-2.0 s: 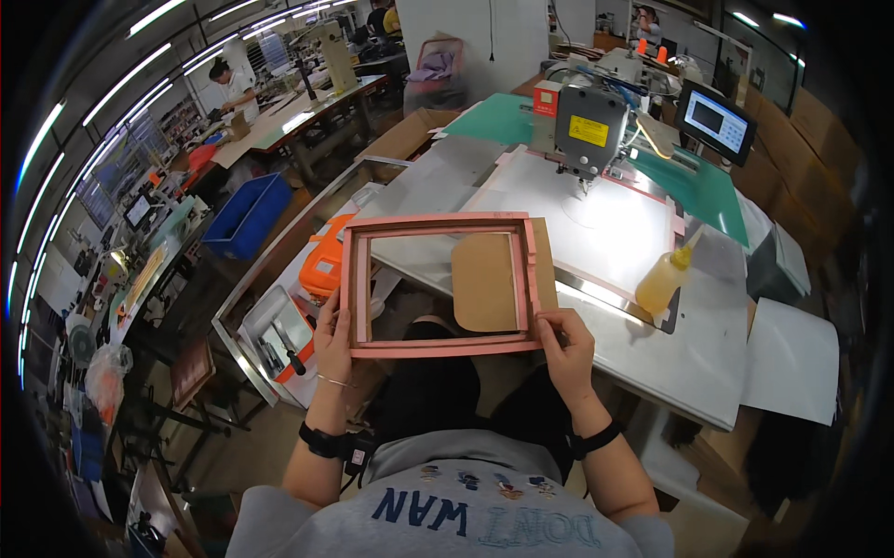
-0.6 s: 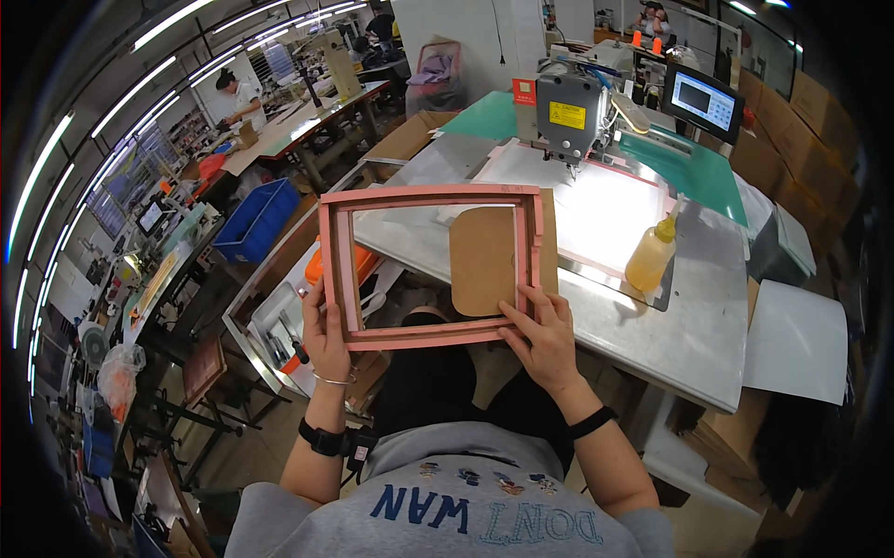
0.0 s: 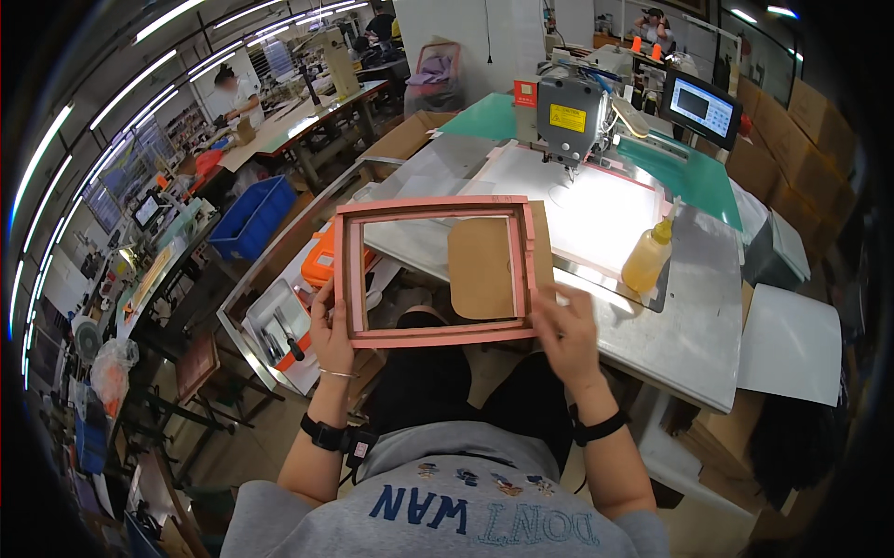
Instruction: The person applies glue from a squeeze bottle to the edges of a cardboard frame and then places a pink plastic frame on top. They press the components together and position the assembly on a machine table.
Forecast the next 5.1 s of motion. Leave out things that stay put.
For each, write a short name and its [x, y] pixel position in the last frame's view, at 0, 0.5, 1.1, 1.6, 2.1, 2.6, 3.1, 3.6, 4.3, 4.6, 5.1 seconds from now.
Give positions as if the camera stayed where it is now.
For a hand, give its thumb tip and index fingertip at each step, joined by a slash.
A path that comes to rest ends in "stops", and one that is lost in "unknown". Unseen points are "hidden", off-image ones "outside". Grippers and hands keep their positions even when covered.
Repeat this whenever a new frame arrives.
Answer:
cardboard frame with pink rim: [441, 269] [464, 285] [463, 284] [439, 243] [455, 269] [474, 284] [494, 277] [503, 288] [509, 281] [505, 285] [500, 280]
yellow glue squeeze bottle: [647, 259] [650, 258] [655, 271] [720, 275] [676, 276] [669, 285] [668, 286] [670, 289] [679, 289] [719, 269] [731, 255]
left hand: [340, 299]/[334, 279] [368, 304]/[371, 293] [372, 320]/[376, 282] [334, 258]/[339, 249] [360, 280]/[378, 281] [371, 274]/[389, 273] [390, 262]/[413, 264] [397, 281]/[407, 278] [408, 305]/[420, 302] [404, 307]/[420, 307] [399, 301]/[418, 301]
right hand: [546, 314]/[549, 296] [638, 286]/[666, 259] [643, 281]/[660, 267] [716, 288]/[723, 277] [706, 278]/[693, 269] [696, 288]/[680, 274] [695, 288]/[679, 273] [699, 288]/[681, 272] [704, 286]/[688, 271] [741, 275]/[745, 248] [740, 257]/[767, 238]

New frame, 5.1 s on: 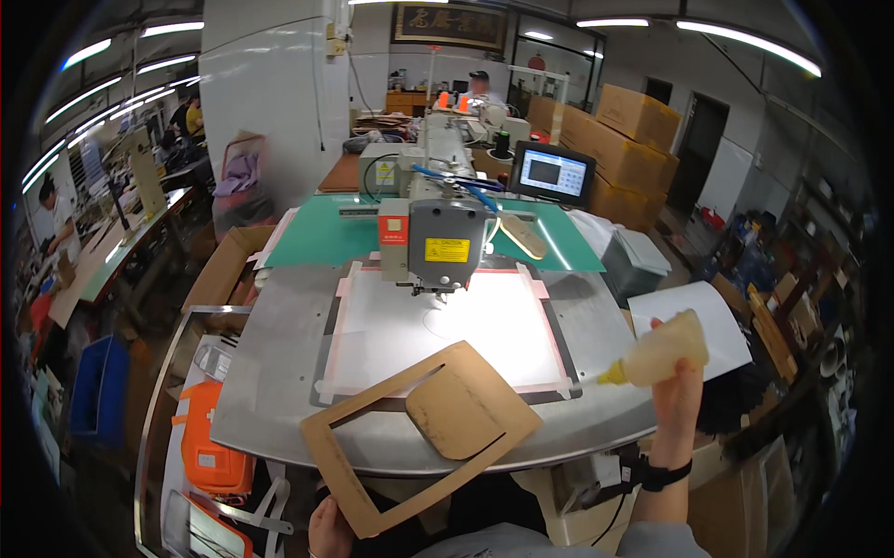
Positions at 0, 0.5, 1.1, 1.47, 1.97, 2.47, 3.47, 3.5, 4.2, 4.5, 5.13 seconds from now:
yellow glue squeeze bottle: [661, 353] [665, 333] [648, 347] [622, 352] [632, 313] [691, 250] [621, 258] [603, 267] [547, 350] [547, 358] [558, 375]
left hand: [331, 502]/[347, 491] [320, 501]/[334, 488] [314, 492]/[334, 487] [319, 493]/[338, 487] [300, 494]/[296, 479] [468, 540]/[481, 520] [463, 489]/[474, 442] [440, 487]/[446, 442] [311, 479]/[309, 466] [325, 479]/[322, 462] [333, 486]/[323, 469]
right hand: [678, 360]/[683, 319] [693, 331]/[674, 309] [681, 339]/[653, 319] [644, 351]/[633, 315] [671, 305]/[637, 284] [728, 243]/[696, 224] [664, 226]/[623, 214] [637, 239]/[596, 233] [566, 330]/[536, 337] [570, 337]/[540, 343] [587, 362]/[555, 359]

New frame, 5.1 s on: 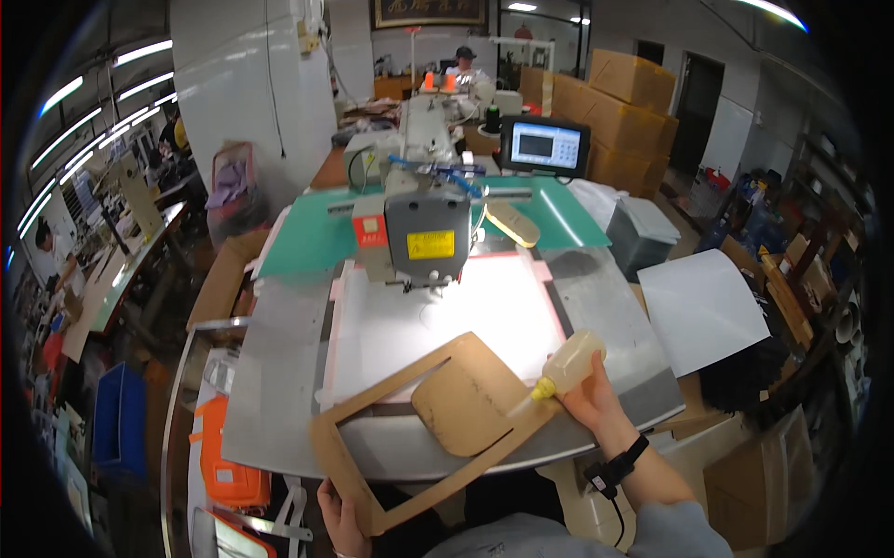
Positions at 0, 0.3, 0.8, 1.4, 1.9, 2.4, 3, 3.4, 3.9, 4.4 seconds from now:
cardboard frame with pink rim: [429, 427] [433, 434] [445, 443] [458, 443] [463, 428] [462, 430] stops
yellow glue squeeze bottle: [570, 364] [603, 361] [625, 385] [605, 386] [519, 382] [546, 316] [655, 260] [569, 286] [451, 304] [421, 313]
left hand: [345, 492]/[334, 475] [334, 498]/[343, 485] [379, 529]/[384, 497] [401, 519]/[402, 488] [388, 496]/[396, 488] [377, 501]/[382, 494] [345, 493]/[349, 486] [360, 501]/[364, 495] [377, 506]/[381, 498] [390, 507]/[404, 495]
right hand: [600, 350]/[567, 346] [631, 353]/[602, 343] [653, 381]/[631, 357] [634, 375]/[603, 350] [526, 394]/[518, 325] [561, 318]/[553, 269] [675, 251]/[662, 232] [584, 280]/[571, 259] [460, 290]/[452, 282] [426, 302]/[420, 289]

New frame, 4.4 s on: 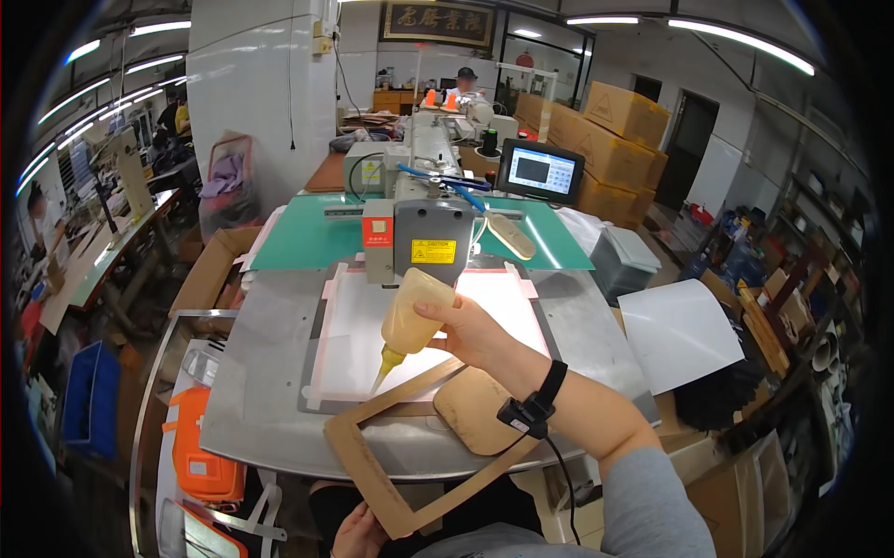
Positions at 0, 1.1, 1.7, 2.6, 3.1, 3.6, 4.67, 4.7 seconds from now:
cardboard frame with pink rim: [437, 435] [438, 440] [455, 448] [456, 443] [449, 442] stops
yellow glue squeeze bottle: [413, 315] [408, 339] [418, 347] [404, 357] [416, 397] [424, 395] [396, 377] [398, 368]
left hand: [370, 510]/[383, 498] [381, 519]/[390, 501] [389, 513]/[402, 500] [394, 513]/[408, 497] [392, 514]/[406, 499] [388, 512]/[403, 499] stops
right hand: [420, 304]/[413, 293] [412, 328]/[406, 318] [418, 336]/[414, 325] [404, 355]/[407, 338] [416, 379]/[415, 364] [426, 388]/[425, 369] [402, 381]/[398, 364] [401, 372]/[400, 355]

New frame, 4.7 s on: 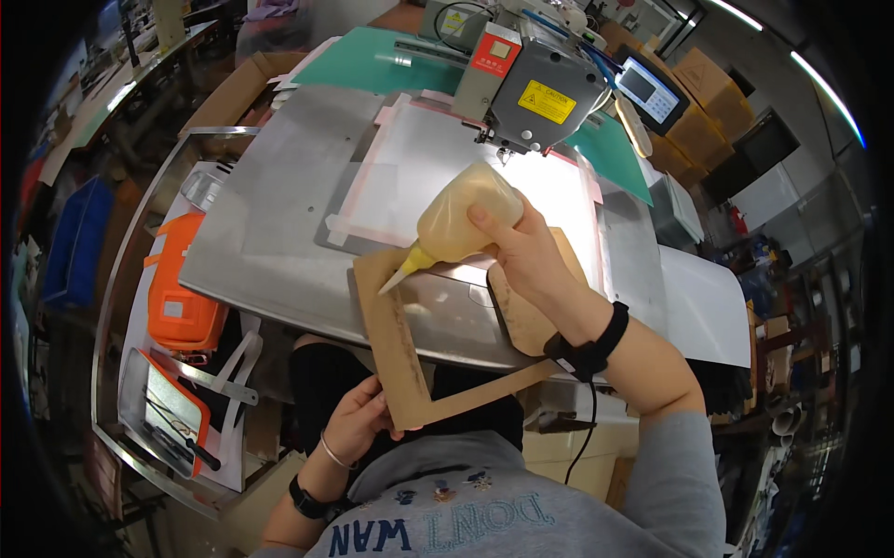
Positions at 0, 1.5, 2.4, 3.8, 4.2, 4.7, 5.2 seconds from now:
cardboard frame with pink rim: [474, 322] [489, 319] [474, 324] [480, 323] [478, 324] [479, 325] [454, 314]
yellow glue squeeze bottle: [464, 218] [451, 190] [466, 277] [471, 283] [464, 266] [489, 288] [585, 311]
left hand: [385, 391]/[402, 377] [395, 385]/[415, 379] [413, 387]/[428, 371] [385, 398]/[398, 378] [385, 398]/[398, 378] [382, 395]/[396, 377] [373, 410]/[379, 378]
right hand: [473, 222]/[466, 205] [458, 188]/[457, 172] [485, 257]/[474, 229] [477, 289]/[471, 260] [469, 280]/[466, 250] [494, 296]/[488, 270] [604, 314]/[593, 289]

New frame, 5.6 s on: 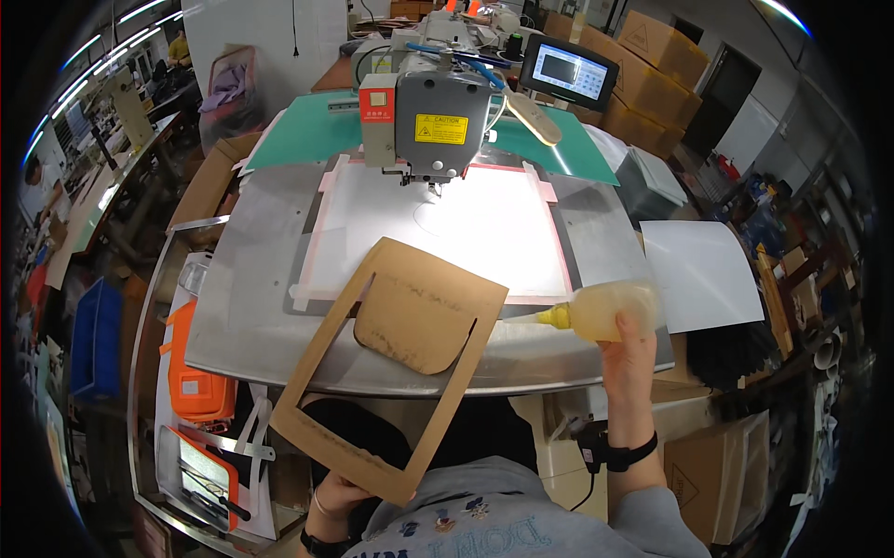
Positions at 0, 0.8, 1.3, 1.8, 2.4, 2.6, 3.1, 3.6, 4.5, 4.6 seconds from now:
yellow glue squeeze bottle: [609, 311] [575, 311] [562, 326] [581, 322] [526, 397] [564, 343] [526, 380] [538, 375] [506, 425] [532, 390]
left hand: [375, 493]/[372, 467] [366, 494]/[364, 461] [368, 491]/[374, 469] [366, 494]/[367, 459] [379, 491]/[377, 463] [380, 492]/[379, 464] [379, 492]/[378, 461] [389, 485]/[388, 456] stops
right hand: [621, 312]/[621, 292] [587, 313]/[590, 293] [583, 321]/[581, 304] [591, 327]/[591, 309] [551, 384]/[556, 354] [571, 351]/[577, 326] [545, 370]/[552, 340] [551, 381]/[558, 342] [533, 415]/[542, 369] [547, 398]/[555, 357]

